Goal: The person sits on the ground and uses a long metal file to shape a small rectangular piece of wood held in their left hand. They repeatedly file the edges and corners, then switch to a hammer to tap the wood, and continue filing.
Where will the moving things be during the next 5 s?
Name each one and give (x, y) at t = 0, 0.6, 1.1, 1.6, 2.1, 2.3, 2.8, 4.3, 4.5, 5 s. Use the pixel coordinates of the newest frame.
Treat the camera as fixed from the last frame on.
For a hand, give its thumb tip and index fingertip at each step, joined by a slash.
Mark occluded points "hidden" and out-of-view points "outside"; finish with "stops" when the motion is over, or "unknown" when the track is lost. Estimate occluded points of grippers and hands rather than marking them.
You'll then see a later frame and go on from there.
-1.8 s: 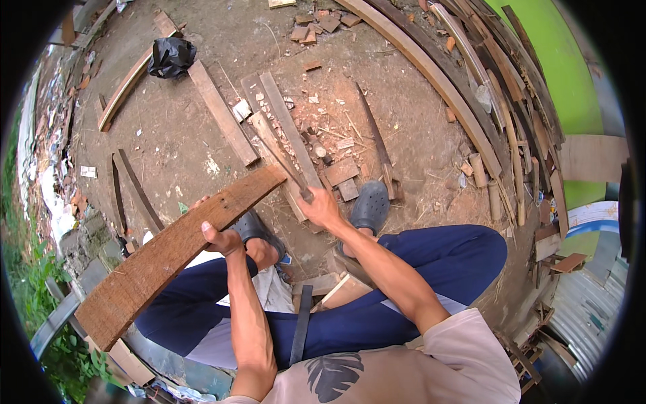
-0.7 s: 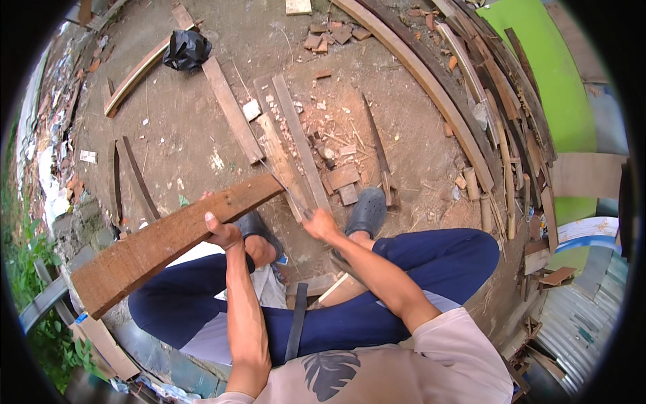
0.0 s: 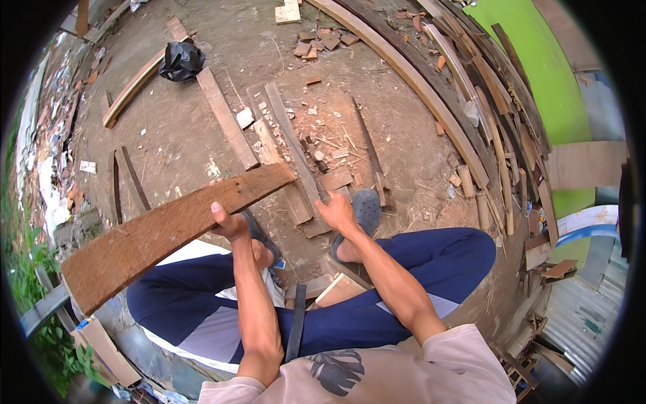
wooden plank: (177, 226) (203, 208) (204, 213) stops
long metal blade (machete): (306, 167) (297, 151) (300, 156) (306, 163) (308, 167) (305, 163) (307, 165) (324, 160) (302, 144) (308, 163)
left hand: (216, 202)/(206, 184) (229, 191)/(214, 182) (240, 190)/(213, 179) (243, 191)/(215, 180) (246, 191)/(216, 180) (244, 193)/(215, 183) (246, 192)/(216, 182) (235, 192)/(223, 190) (234, 193)/(221, 189) (247, 191)/(217, 182)
right hand: (316, 200)/(323, 196) (313, 190)/(321, 188) (310, 188)/(316, 186) (311, 191)/(319, 192) (315, 193)/(323, 192) (313, 193)/(320, 196) (312, 188)/(318, 187) (326, 181)/(331, 179) (312, 179)/(316, 176) (318, 189)/(320, 183)

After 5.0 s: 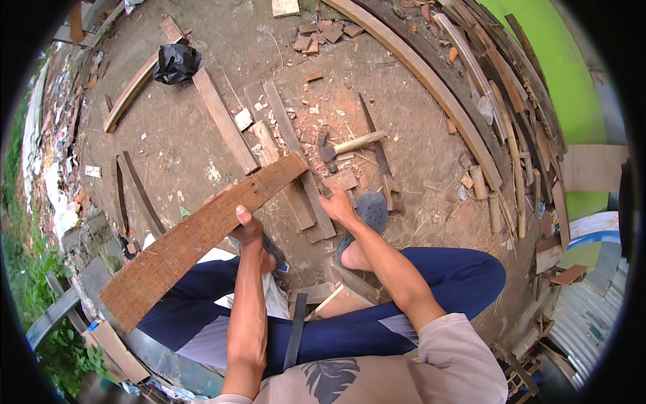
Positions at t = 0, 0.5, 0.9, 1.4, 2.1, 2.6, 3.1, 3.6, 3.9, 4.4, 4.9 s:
wooden plank: (202, 232) (200, 230) (200, 229) (203, 230) (204, 229) (201, 229) (204, 227) (203, 227) (194, 208) (220, 197) (204, 221)
long metal blade (machete): (309, 167) (308, 169) (307, 169) (304, 161) (307, 170) (301, 160) (307, 153) (311, 167) (303, 163) (354, 110) (328, 133)
left hand: (240, 206)/(212, 195) (241, 205)/(213, 193) (240, 205)/(212, 193) (237, 208)/(207, 196) (241, 206)/(213, 196) (242, 204)/(212, 193) (243, 204)/(212, 193) (243, 204)/(213, 191) (225, 191)/(210, 186) (177, 206)/(190, 194) (162, 235)/(178, 210)
right hand: (319, 193)/(321, 187) (320, 197)/(325, 194) (321, 201)/(327, 198) (316, 191)/(318, 190) (319, 199)/(326, 202) (316, 193)/(320, 192) (314, 190)/(317, 185) (318, 197)/(322, 195) (328, 199)/(335, 198) (356, 176)/(358, 173) (331, 190)/(333, 189)

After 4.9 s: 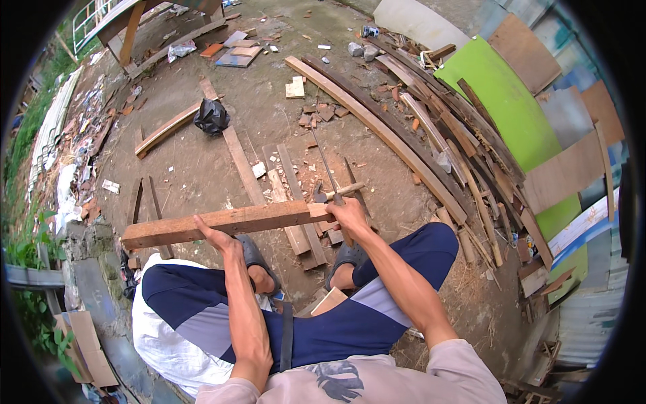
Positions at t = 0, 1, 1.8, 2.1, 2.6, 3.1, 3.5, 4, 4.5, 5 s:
wooden plank: (228, 222) (232, 221) (229, 234) (230, 235) (230, 234) (228, 231) (216, 206) (250, 220) (251, 226) (263, 233)
long metal blade (machete): (327, 168) (306, 213) (298, 203) (296, 201) (295, 211) (306, 221) (331, 206) (351, 159) (332, 149) (274, 150)
left hand: (194, 219)/(206, 212) (270, 207)/(257, 195) (248, 224)/(236, 217) (257, 222)/(243, 215) (258, 221)/(244, 214) (256, 218)/(244, 210) (231, 195)/(228, 199) (207, 218)/(219, 214) (208, 235)/(226, 221) (226, 224)/(226, 229)
right hand: (328, 206)/(329, 209) (311, 228)/(317, 226) (309, 232)/(313, 233) (308, 228)/(313, 229) (314, 235)/(319, 235) (316, 236)/(320, 236) (337, 219)/(341, 220) (343, 201)/(346, 206) (317, 215)/(327, 205) (305, 227)/(312, 212)

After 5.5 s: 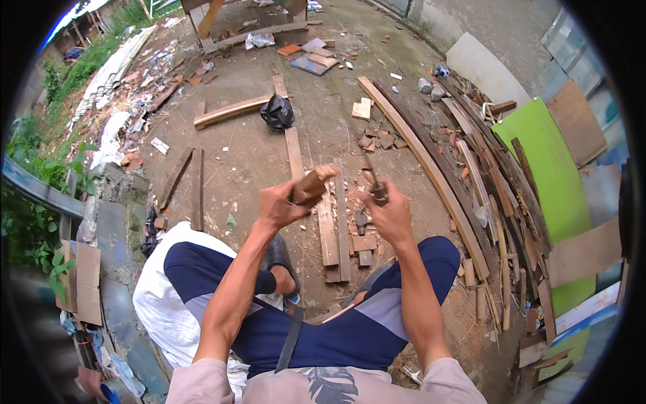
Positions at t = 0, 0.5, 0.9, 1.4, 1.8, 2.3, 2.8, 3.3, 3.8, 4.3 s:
wooden plank: (311, 186) (230, 171) (259, 201) (252, 224) (257, 231) (263, 227) (252, 213) (273, 236) (277, 253) (267, 261)
long metal blade (machete): (370, 169) (384, 141) (345, 169) (266, 216) (239, 232) (252, 239) (302, 193) (325, 186) (266, 244) (289, 228)
left hand: (318, 201)/(305, 181) (234, 153)/(205, 156) (271, 226)/(241, 196) (235, 245)/(229, 226) (241, 259)/(231, 230) (250, 258)/(242, 231) (237, 223)/(237, 200) (260, 244)/(267, 231) (261, 275)/(249, 230) (249, 281)/(238, 239)
right hand: (362, 195)/(369, 185) (372, 200)/(375, 196) (346, 229)/(349, 227) (289, 271)/(301, 270) (285, 273)/(292, 270) (291, 269)/(301, 272) (310, 247)/(317, 252) (326, 243)/(332, 250) (295, 300)/(306, 304) (295, 310)/(307, 314)

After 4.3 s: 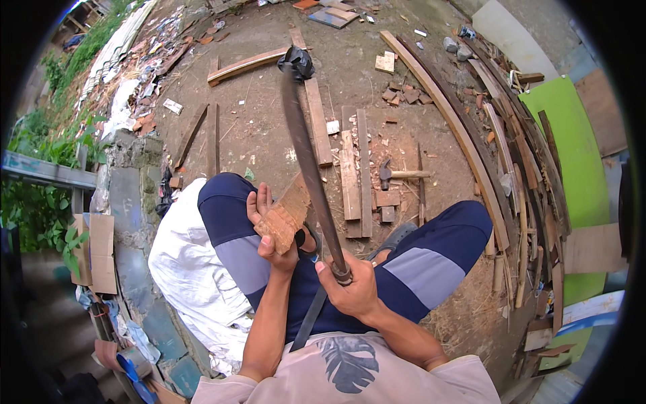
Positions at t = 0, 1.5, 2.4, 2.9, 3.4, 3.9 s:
wooden plank: (286, 213) (303, 208) (308, 203) (309, 201) (307, 205) (308, 206)
long metal blade (machete): (311, 177) (300, 201) (290, 203) (297, 188) (320, 173) (298, 194)
left hand: (266, 235)/(254, 190) (290, 232)/(265, 185) (288, 221)/(272, 183) (292, 216)/(280, 180) (291, 220)/(269, 180) (287, 225)/(264, 180)
right hand: (315, 267)/(328, 272) (324, 263)/(334, 266) (323, 260)/(332, 263) (328, 257)/(339, 262) (332, 255)/(339, 256) (323, 254)/(330, 259)

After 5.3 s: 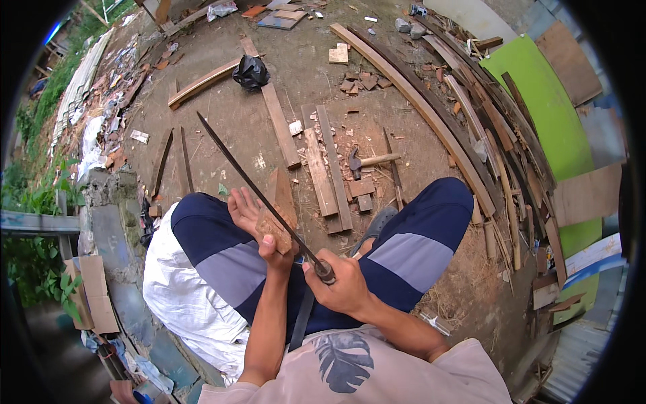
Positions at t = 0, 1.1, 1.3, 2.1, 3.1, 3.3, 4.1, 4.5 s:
wooden plank: (278, 212) (273, 206) (278, 203) (287, 221) (260, 181) (260, 178) stops
long metal blade (machete): (258, 197) (306, 159) (309, 123) (337, 175) (266, 136) (255, 158) (264, 135) (255, 161)
left hand: (268, 240)/(259, 205) (266, 219)/(242, 180) (270, 206)/(251, 175) (306, 269)/(279, 227) (235, 174)/(258, 159) (234, 169)/(259, 155) stops
right hand: (305, 267)/(317, 268) (312, 230)/(322, 232) (297, 216)/(308, 207) (312, 282)/(323, 260) (282, 220)/(296, 219) (287, 227)/(302, 228) (292, 220)/(304, 222) (292, 220)/(304, 222)

